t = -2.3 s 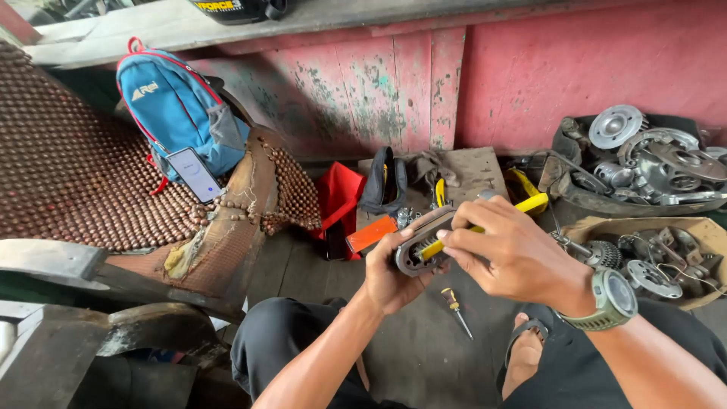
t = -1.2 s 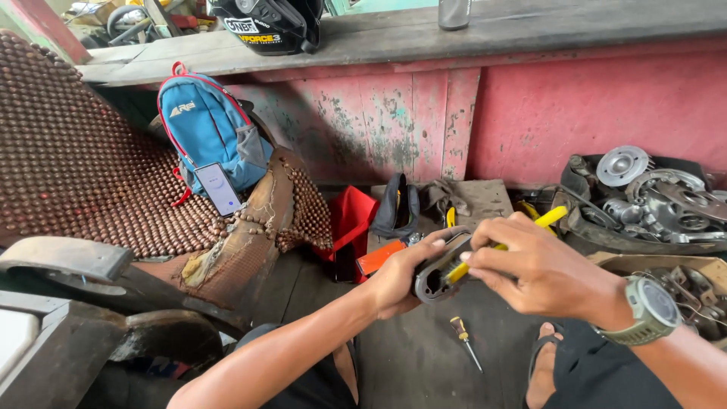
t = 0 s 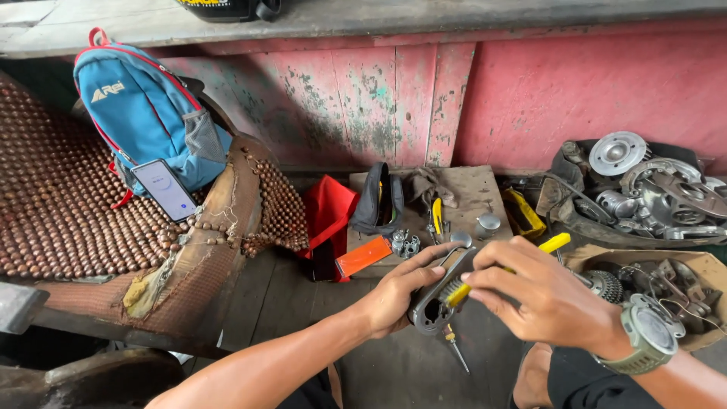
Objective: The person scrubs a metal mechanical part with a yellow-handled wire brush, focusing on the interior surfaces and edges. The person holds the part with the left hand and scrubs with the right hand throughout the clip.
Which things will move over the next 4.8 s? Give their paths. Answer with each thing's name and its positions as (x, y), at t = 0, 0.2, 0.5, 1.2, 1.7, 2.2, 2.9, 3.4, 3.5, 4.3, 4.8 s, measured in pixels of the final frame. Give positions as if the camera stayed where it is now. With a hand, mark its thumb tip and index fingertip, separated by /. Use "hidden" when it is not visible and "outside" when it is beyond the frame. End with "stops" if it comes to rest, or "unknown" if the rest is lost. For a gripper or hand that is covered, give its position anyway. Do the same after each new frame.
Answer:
oval gray metal filter part: (441, 291) (442, 288) (441, 283) (453, 276) (454, 283) (449, 284) (445, 279) stops
yellow-handled wire brush: (507, 269) (508, 263) (496, 267) (520, 249) (524, 261) (508, 267) (520, 248) (514, 255) (504, 269) (516, 250) (507, 259)
left hand: (443, 268)/(466, 245) (439, 264)/(463, 241) (439, 257)/(460, 238) (445, 248)/(467, 233) (448, 254)/(475, 236) (443, 255)/(469, 238) (438, 251)/(464, 235) (435, 252)/(461, 233) (435, 255)/(462, 235) (434, 253)/(460, 233) (435, 246)/(460, 233)
right hand: (473, 293)/(467, 281) (472, 285)/(480, 284) (464, 289)/(470, 290) (484, 265)/(490, 267) (484, 278)/(492, 280) (471, 285)/(481, 287) (482, 261)/(485, 262) (475, 270)/(481, 269) (468, 285)/(476, 286) (477, 263)/(484, 265) (467, 276)/(476, 276)

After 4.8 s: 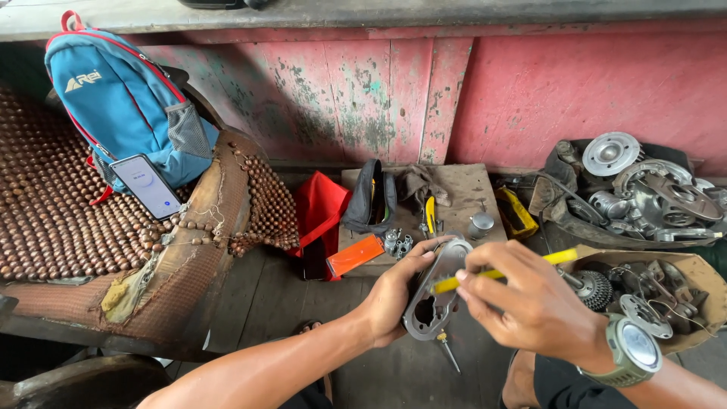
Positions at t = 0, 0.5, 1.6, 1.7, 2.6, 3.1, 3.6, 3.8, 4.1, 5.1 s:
yellow-handled wire brush: (504, 270) (496, 276) (506, 266) (513, 260) (511, 264) (517, 261) (516, 259) (499, 279) (511, 263) (503, 276)
right hand: (463, 288)/(471, 288) (459, 293)/(464, 292) (465, 281)/(473, 283) (473, 270)/(478, 273) (469, 277)/(478, 278) (475, 272)/(480, 273) (475, 269)/(480, 270) (458, 297)/(466, 296) (471, 275)/(480, 278) (461, 292)/(467, 290)

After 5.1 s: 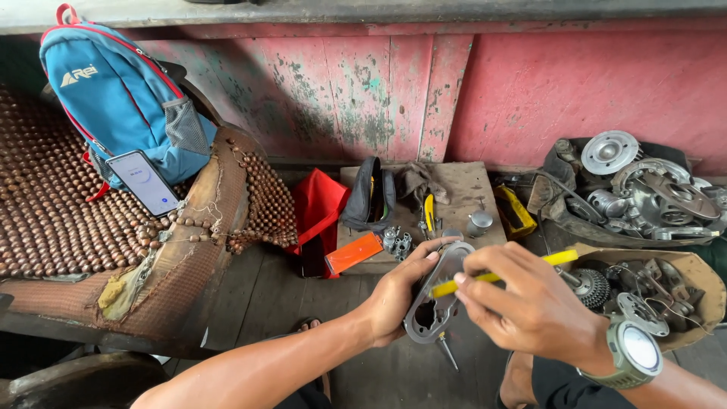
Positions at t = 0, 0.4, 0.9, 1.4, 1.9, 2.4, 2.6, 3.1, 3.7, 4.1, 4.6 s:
yellow-handled wire brush: (503, 274) (510, 265) (503, 268) (495, 268) (502, 261) (496, 271) (498, 260) (504, 257) (493, 274) stops
right hand: (461, 289)/(467, 287) (466, 278)/(475, 279) (464, 283)/(468, 282) (454, 283)/(461, 283) (461, 274)/(462, 267) (458, 289)/(461, 284) (460, 276)/(466, 275) (467, 273)/(471, 271) (460, 292)/(468, 292) (458, 297)/(461, 291) (458, 291)/(468, 291)

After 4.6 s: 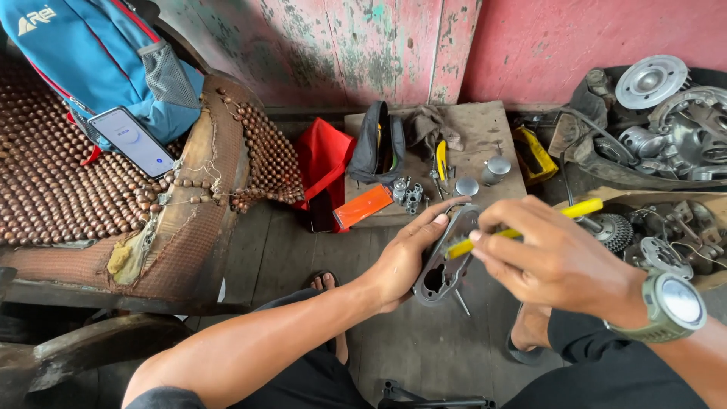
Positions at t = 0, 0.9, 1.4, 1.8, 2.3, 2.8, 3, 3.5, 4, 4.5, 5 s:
yellow-handled wire brush: (523, 228) (532, 209) (535, 211) (534, 214) (520, 230) (525, 225) (532, 217) (526, 224) (518, 231) (521, 227) (525, 221)
left hand: (445, 215)/(471, 200) (439, 217)/(464, 194) (438, 214)/(462, 201) (437, 213)/(464, 202) (434, 212)/(461, 200) (435, 213)/(462, 200) (434, 213)/(463, 205) (431, 207)/(456, 192) (435, 210)/(460, 196) stops
right hand: (478, 252)/(489, 250) (494, 218)/(499, 221) (494, 225)/(495, 227) (491, 228)/(498, 234) (479, 249)/(489, 255) (481, 244)/(489, 248) (492, 228)/(497, 236) (484, 244)/(485, 245) (477, 254)/(480, 253) (477, 248)/(479, 246) (483, 239)/(485, 239)

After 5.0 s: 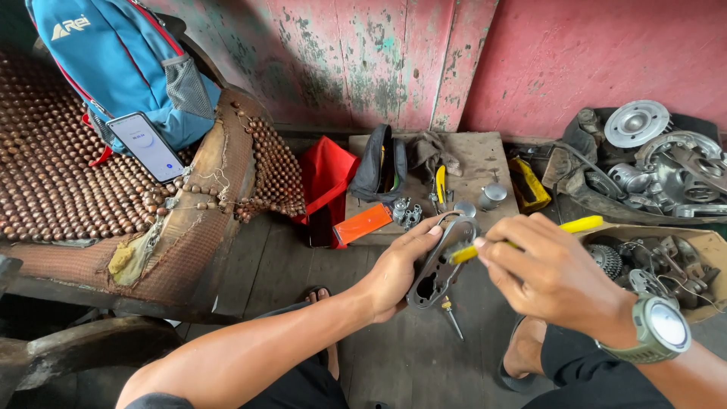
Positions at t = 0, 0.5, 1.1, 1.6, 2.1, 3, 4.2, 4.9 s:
oval gray metal filter part: (443, 262) (443, 262) (446, 254) (454, 248) (453, 248) (454, 247) (446, 249) (442, 253)
yellow-handled wire brush: (525, 240) (530, 236) (527, 239) (534, 233) (533, 232) (534, 232) (551, 222) (526, 242)
left hand: (439, 227)/(464, 219) (440, 225)/(463, 212) (441, 250)/(462, 203) (458, 261)/(461, 194) (456, 262)/(462, 195) (457, 267)/(462, 197) (439, 237)/(451, 207) (436, 226)/(453, 208)
right hand: (486, 255)/(487, 255) (492, 250)/(489, 249) (488, 254)/(496, 262) (494, 251)/(506, 259) (493, 250)/(504, 258) (490, 250)/(508, 259) (505, 234)/(511, 244) (481, 258)/(489, 265)

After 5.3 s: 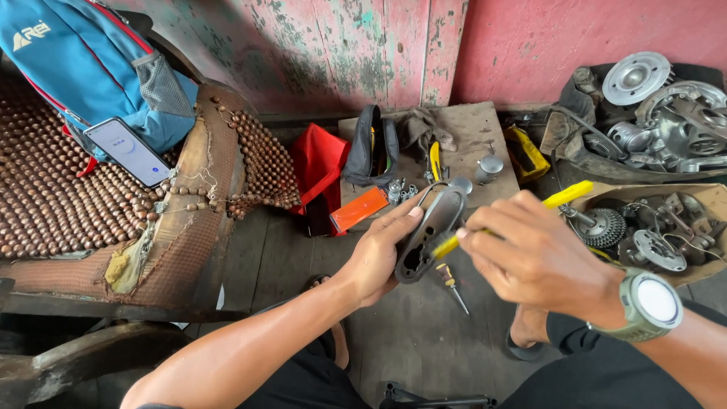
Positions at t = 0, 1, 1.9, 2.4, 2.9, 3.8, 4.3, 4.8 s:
yellow-handled wire brush: (511, 219) (503, 236) (528, 214) (507, 240) (501, 249) (511, 255) (525, 251) (536, 232)
left hand: (420, 209)/(438, 188) (416, 206)/(440, 186) (408, 201)/(440, 186) (407, 197)/(443, 191) (411, 200)/(443, 188) (416, 205)/(427, 181) (414, 196)/(453, 186) (413, 195)/(450, 188)
right hand: (464, 242)/(469, 245) (462, 257)/(460, 252) (485, 218)/(493, 218) (461, 252)/(467, 252) (456, 260)/(457, 257) (456, 256)/(476, 265) (484, 274)/(488, 277) (490, 248)/(491, 244)

